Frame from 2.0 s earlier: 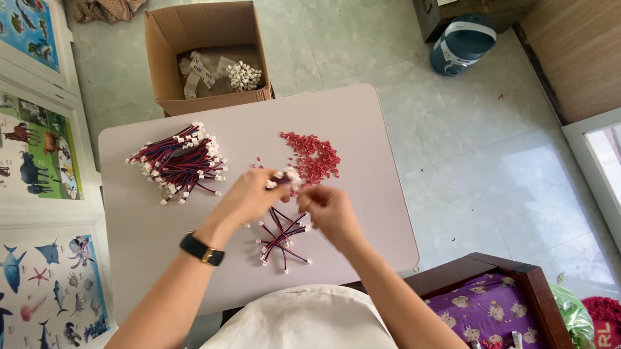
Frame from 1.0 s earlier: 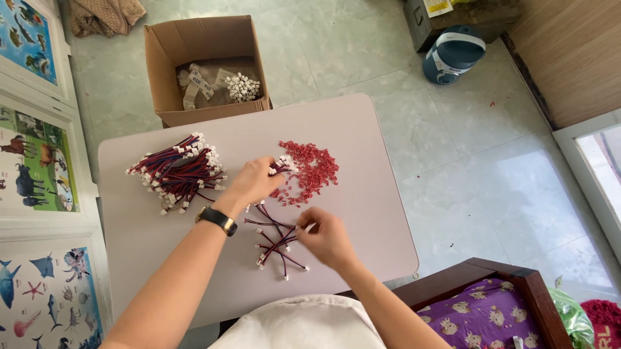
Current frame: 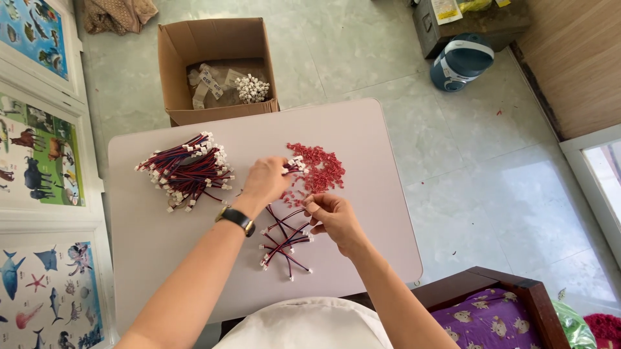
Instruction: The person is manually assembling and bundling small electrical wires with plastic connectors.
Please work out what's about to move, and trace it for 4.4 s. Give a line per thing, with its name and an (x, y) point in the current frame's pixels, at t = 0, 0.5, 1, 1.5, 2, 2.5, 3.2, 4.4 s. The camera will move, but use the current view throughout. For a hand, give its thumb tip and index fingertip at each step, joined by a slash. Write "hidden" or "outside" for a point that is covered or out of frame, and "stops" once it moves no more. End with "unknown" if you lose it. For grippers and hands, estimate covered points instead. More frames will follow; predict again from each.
thick bundle of wires with white connectors: (285, 170) (292, 172) (292, 182) (291, 186) (293, 186) (293, 181) (291, 181) (253, 171)
red and blue wire with white connectors: (289, 215) (288, 203) (301, 199) (306, 196) (315, 191) (312, 182) (314, 182) hidden
left hand: (289, 175)/(287, 170) (299, 179)/(296, 177) (304, 191)/(306, 182) (300, 195)/(302, 185) (307, 196)/(307, 188) (307, 196)/(308, 188) (309, 190)/(304, 193) (268, 161)/(274, 168)
right hand: (308, 202)/(305, 206) (311, 188)/(306, 192) (314, 188)/(308, 192) (312, 193)/(307, 198) (322, 190)/(319, 193) (316, 188)/(311, 196) (321, 185)/(315, 191) (309, 223)/(307, 214)

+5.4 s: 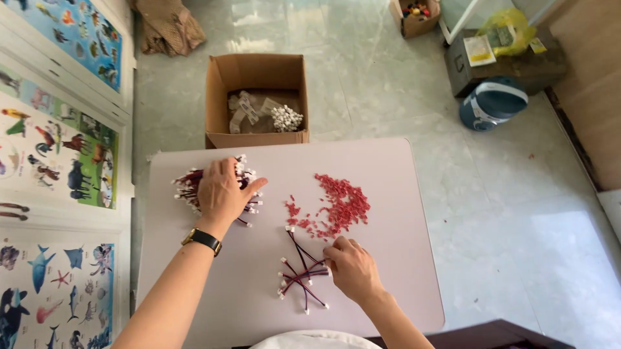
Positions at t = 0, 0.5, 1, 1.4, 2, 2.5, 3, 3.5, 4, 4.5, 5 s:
red and blue wire with white connectors: (305, 274) (307, 274) (319, 269) (324, 248) (327, 211) (320, 215) (318, 217) (282, 190) (301, 187) (309, 200) (313, 218)
red and blue wire with white connectors: hidden hidden hidden hidden (313, 253) (313, 253) (313, 253) (313, 253) (313, 247) (324, 224) (336, 227)
left hand: (266, 181)/(234, 165) (288, 199)/(286, 196) (304, 194)/(304, 195) (316, 190)/(314, 188) (335, 213)/(338, 208) (330, 220)/(333, 217) (327, 222)/(334, 220) (291, 194)/(288, 193) (307, 189)/(303, 186) (327, 207)/(332, 190) (325, 220)/(344, 192)
right hand: (329, 262)/(326, 256) (333, 264)/(333, 263) (346, 251)/(338, 253) (346, 229)/(338, 233) (344, 210)/(338, 214) (342, 215)/(335, 224) (340, 219)/(333, 224) (321, 265)/(326, 257) (329, 253)/(331, 250) (334, 213)/(326, 218) (339, 218)/(336, 222)

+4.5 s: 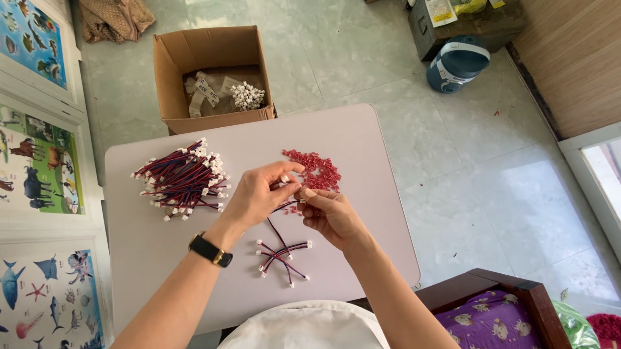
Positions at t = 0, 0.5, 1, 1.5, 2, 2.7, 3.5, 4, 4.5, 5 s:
small bundle of wires with white connectors: hidden hidden hidden hidden hidden (258, 177) (283, 182) (286, 191) (267, 189) (279, 198)
red and blue wire with white connectors: (278, 182) (282, 200) (275, 194) (277, 204) (276, 201) hidden hidden hidden hidden hidden
red and blue wire with white connectors: (286, 205) (298, 206) (299, 203) (301, 204) (300, 199) hidden hidden hidden hidden hidden
red and blue wire with white connectors: (283, 249) (283, 249) (283, 249) (283, 249) (283, 249) (283, 249) (305, 229) (303, 226) (302, 227) (295, 220)
left hand: (297, 187)/(300, 169) (295, 201)/(311, 169) (298, 196)/(299, 192) (299, 205)/(304, 194) (300, 201)/(303, 194) (269, 177)/(262, 175) (295, 184)/(293, 183) (306, 193)/(308, 184) (283, 189)/(282, 188) (296, 205)/(299, 201)
right hand: (306, 192)/(299, 198) (311, 196)/(309, 201) (311, 193)/(306, 197) (310, 195)/(304, 204) (312, 193)/(308, 202) (311, 243)/(310, 240) (310, 196)/(307, 202) (315, 186)/(310, 192) (314, 203)/(306, 200) (315, 204)/(317, 203)

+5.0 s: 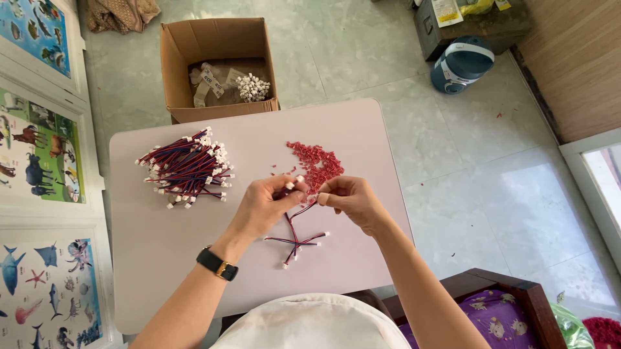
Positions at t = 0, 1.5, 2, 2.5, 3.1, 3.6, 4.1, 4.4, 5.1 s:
small bundle of wires with white connectors: (285, 189) (295, 195) (297, 211) (296, 207) (287, 190) (299, 201) (297, 192) (289, 185) (298, 197)
red and blue wire with white connectors: (302, 210) (311, 194) hidden hidden hidden hidden hidden hidden hidden
red and blue wire with white connectors: (291, 241) (291, 241) (291, 241) (291, 241) (291, 241) (316, 232) (342, 209) (334, 212) (359, 206)
left hand: (302, 196)/(305, 193) (310, 199)/(305, 204) (296, 222)/(307, 210) (308, 212)/(308, 218) (295, 189)/(291, 194) (304, 205)/(302, 199) (314, 196)/(315, 192) (308, 193)/(311, 192) (314, 198)/(316, 189)
right hand: (320, 197)/(321, 196) (320, 195)/(316, 202) (312, 223)/(315, 225) (318, 201)/(314, 206) (328, 211)/(330, 219) (314, 244)/(318, 240) (327, 200)/(323, 201) (324, 204)/(323, 199) (330, 192)/(322, 197)

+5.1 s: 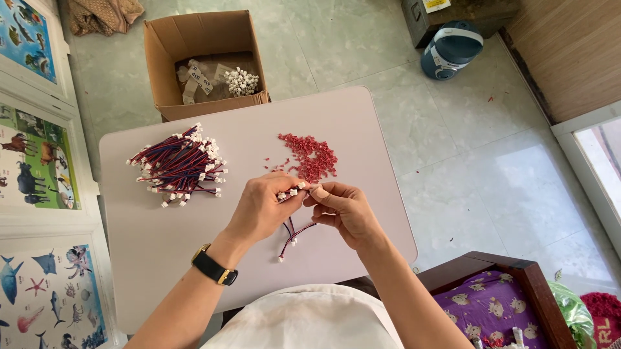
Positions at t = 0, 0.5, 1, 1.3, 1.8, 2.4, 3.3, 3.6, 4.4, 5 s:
small bundle of wires with white connectors: (287, 194) (290, 194) (288, 184) (288, 194) (302, 193) (302, 194) (295, 190) (289, 194) (286, 168) (276, 174)
red and blue wire with white connectors: (294, 235) (294, 235) (294, 235) (297, 237) (308, 216) (314, 206) (311, 202) (304, 198) hidden hidden
red and blue wire with white connectors: hidden hidden hidden hidden hidden (252, 197) (252, 197) (252, 197) (280, 206) (295, 194)
left hand: (303, 193)/(305, 185) (309, 191)/(315, 181) (305, 192)/(315, 182) (294, 195)/(288, 193) (306, 194)/(300, 192) (314, 201)/(313, 195) (312, 201)/(314, 198) (301, 201)/(296, 209) (288, 172)/(281, 169) (293, 180)/(290, 181)
right hand: (319, 187)/(312, 192) (320, 185)/(314, 193) (312, 187)/(305, 193) (323, 228)/(321, 223) (323, 222)/(322, 221) (324, 204)/(326, 193) (322, 196)/(315, 203) (309, 197)/(304, 204) (297, 218)/(297, 211) (306, 196)/(306, 193)

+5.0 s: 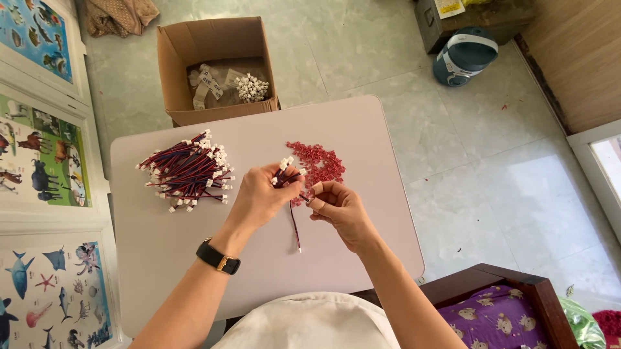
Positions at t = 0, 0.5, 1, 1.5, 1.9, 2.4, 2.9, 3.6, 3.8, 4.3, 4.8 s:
small bundle of wires with white connectors: (283, 175) (288, 185) (292, 191) (291, 193) (288, 186) (235, 192) (262, 213) (248, 229) (244, 224) (239, 245) (241, 247)
red and blue wire with white connectors: (302, 197) (306, 198) (311, 197) (319, 201) (308, 194) hidden hidden hidden hidden hidden hidden
red and blue wire with white connectors: (295, 226) (295, 226) (295, 226) (295, 226) (295, 226) (295, 226) (284, 231) (275, 211) (255, 218) (222, 244) (263, 249)
left hand: (300, 182)/(297, 183) (299, 191)/(302, 179) (303, 200)/(299, 192) (306, 200)/(305, 190) (300, 200)/(298, 195) (248, 184)/(250, 195) (270, 216)/(266, 207) (249, 233)/(249, 225) (257, 228)/(251, 232) (257, 240)/(260, 239) (256, 248)/(254, 243)
right hand: (312, 199)/(312, 196) (313, 196)/(312, 196) (312, 195)/(318, 183) (316, 191)/(311, 198) (310, 193)/(306, 201) (294, 243)/(306, 239) (313, 235)/(317, 235) (307, 217)/(307, 219) (294, 221)/(293, 222) (267, 234)/(264, 244) (267, 241)/(268, 245)

